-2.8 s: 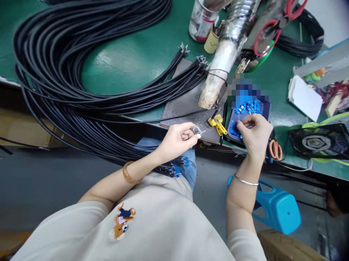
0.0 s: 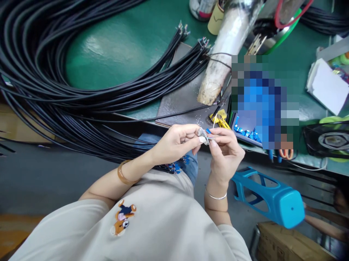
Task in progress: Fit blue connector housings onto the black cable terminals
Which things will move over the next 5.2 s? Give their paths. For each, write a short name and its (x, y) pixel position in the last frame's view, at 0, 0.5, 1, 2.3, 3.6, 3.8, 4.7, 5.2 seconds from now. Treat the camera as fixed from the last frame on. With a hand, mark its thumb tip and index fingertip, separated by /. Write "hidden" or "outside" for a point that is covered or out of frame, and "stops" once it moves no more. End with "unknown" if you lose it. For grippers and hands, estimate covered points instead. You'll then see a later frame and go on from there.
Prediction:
black cable: (191, 137) (191, 142) (190, 140) (190, 135) (192, 123) (192, 122) (192, 120) (192, 119)
blue connector housing: (208, 131) (210, 134) (210, 132) (213, 135) (211, 123) (213, 120) (210, 120) (211, 118)
thin silver solder wire: (214, 121) (213, 123) (218, 120) (214, 141) (213, 130) (214, 127) (212, 126) (212, 125)
left hand: (209, 142)/(197, 149) (206, 143)/(199, 152) (205, 139)/(200, 148) (208, 141)/(195, 146) (210, 125)/(203, 133) (212, 122)/(204, 131) stops
right hand: (209, 139)/(209, 140) (211, 142)/(212, 139) (210, 142)/(211, 142) (212, 145)/(216, 145) (212, 135)/(214, 137) (213, 132)/(215, 135) (212, 130)/(214, 134) (213, 129)/(215, 132)

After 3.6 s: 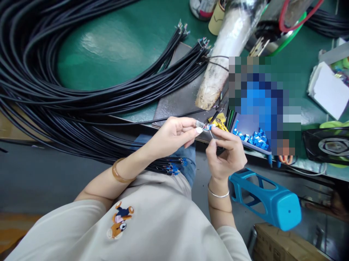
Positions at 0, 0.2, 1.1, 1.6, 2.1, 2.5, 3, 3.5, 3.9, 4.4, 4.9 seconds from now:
right hand: (210, 140)/(212, 143) (211, 137)/(213, 141) (210, 136)/(212, 139) (211, 134)/(213, 137) (212, 132)/(213, 136) (212, 133)/(213, 137) (212, 133)/(213, 134) (210, 135)/(212, 138) (210, 133)/(212, 133) (209, 136)/(212, 141) (210, 132)/(211, 132)

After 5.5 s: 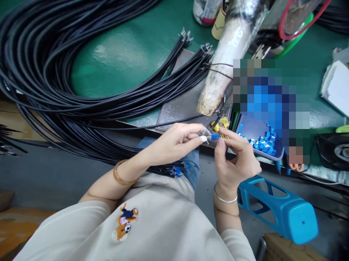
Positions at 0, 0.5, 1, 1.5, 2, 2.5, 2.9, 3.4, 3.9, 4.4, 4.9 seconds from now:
black cable: (192, 136) (190, 147) (188, 145) (188, 144) (192, 147) (191, 152) (186, 144) (189, 138) (193, 131) stops
blue connector housing: (215, 137) (214, 146) (214, 139) (213, 140) (213, 143) (211, 148) (209, 146) (209, 138) (213, 132) stops
left hand: (209, 139)/(205, 145) (204, 147)/(203, 154) (203, 146)/(200, 151) (201, 145)/(196, 153) (205, 148)/(205, 148) (205, 151)/(206, 154) (202, 148)/(190, 154) (205, 140)/(197, 145) (208, 134)/(204, 139) (208, 132)/(204, 137) (209, 131)/(205, 137)
right hand: (217, 141)/(220, 141) (217, 142)/(220, 145) (216, 149)/(216, 144) (210, 147)/(208, 144) (211, 147)/(210, 147) (208, 152)/(208, 155) (249, 154)/(260, 150) (208, 144)/(209, 144) (211, 142)/(214, 145) stops

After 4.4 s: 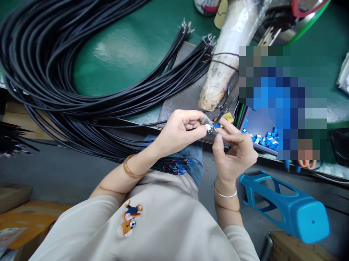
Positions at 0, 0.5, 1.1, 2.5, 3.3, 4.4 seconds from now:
black cable: (194, 125) (194, 126) (193, 125) (191, 131) (196, 138) (192, 148)
blue connector housing: (217, 126) (217, 128) (217, 128) (216, 128) (222, 132) (214, 140)
left hand: (210, 128)/(206, 134) (212, 127)/(207, 134) (210, 128)/(206, 134) (206, 132)/(208, 137) (209, 138)/(207, 138) (206, 146)/(207, 147)
right hand: (215, 137)/(219, 140) (213, 138)/(218, 142) (214, 138)/(218, 143) (214, 137)/(216, 139) (221, 136)/(222, 136) (213, 143)/(214, 145)

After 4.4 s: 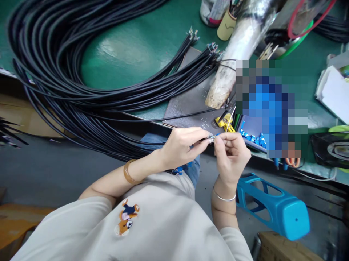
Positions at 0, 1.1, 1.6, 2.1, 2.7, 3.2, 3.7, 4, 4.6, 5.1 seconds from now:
black cable: (197, 143) (200, 126) (200, 129) (189, 138) hidden hidden hidden hidden hidden hidden
black cable: hidden hidden hidden hidden hidden (183, 132) (196, 136) (197, 141) (197, 135) (197, 134)
blue connector housing: (217, 136) (221, 125) (219, 129) hidden hidden hidden hidden hidden hidden hidden
blue connector housing: hidden hidden hidden hidden hidden (256, 136) (224, 134) (226, 137) (225, 141) (220, 141)
thin silver solder wire: (231, 119) (221, 129) hidden hidden hidden hidden hidden hidden hidden (230, 124)
left hand: (210, 141)/(210, 142) (216, 126)/(215, 130) (216, 130)/(212, 136) (201, 139)/(203, 138) (203, 170)/(204, 176) (195, 133)/(191, 139) (212, 141)/(206, 145) (213, 145)/(206, 149) (213, 139)/(206, 143) (213, 140)/(211, 139)
right hand: (216, 139)/(216, 141) (220, 134)/(223, 135) (217, 138)/(219, 140) (288, 147)/(276, 145) (247, 117)/(249, 121) (261, 129)/(267, 137) (227, 139)/(231, 139) (232, 139)/(234, 142) (234, 143)/(237, 145) (228, 143)/(230, 146)

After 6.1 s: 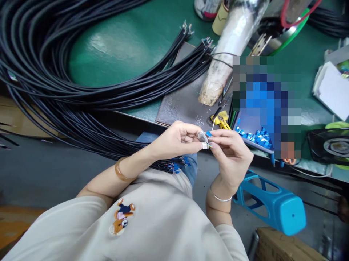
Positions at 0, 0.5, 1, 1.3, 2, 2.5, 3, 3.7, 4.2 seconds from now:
black cable: (192, 139) (193, 135) (193, 131) (193, 129) (193, 123) (194, 120) (192, 121) (193, 121) (195, 119)
blue connector housing: (208, 134) (239, 131) (213, 138) (217, 133) (212, 124) (212, 121) (211, 121) (214, 122) (216, 121)
left hand: (208, 149)/(202, 148) (207, 143)/(202, 144) (210, 137)/(203, 139) (210, 137)/(205, 137) (209, 127)/(203, 133) (208, 123)/(205, 128) (207, 124)/(204, 130) (209, 124)/(205, 130) (210, 123)/(204, 127)
right hand: (210, 141)/(211, 139) (234, 138)/(236, 140) (220, 144)/(224, 144) (218, 138)/(220, 138) (211, 136)/(212, 138) (212, 132)/(214, 135) (210, 134)/(212, 137) (212, 132)/(213, 134) (212, 131)/(214, 132)

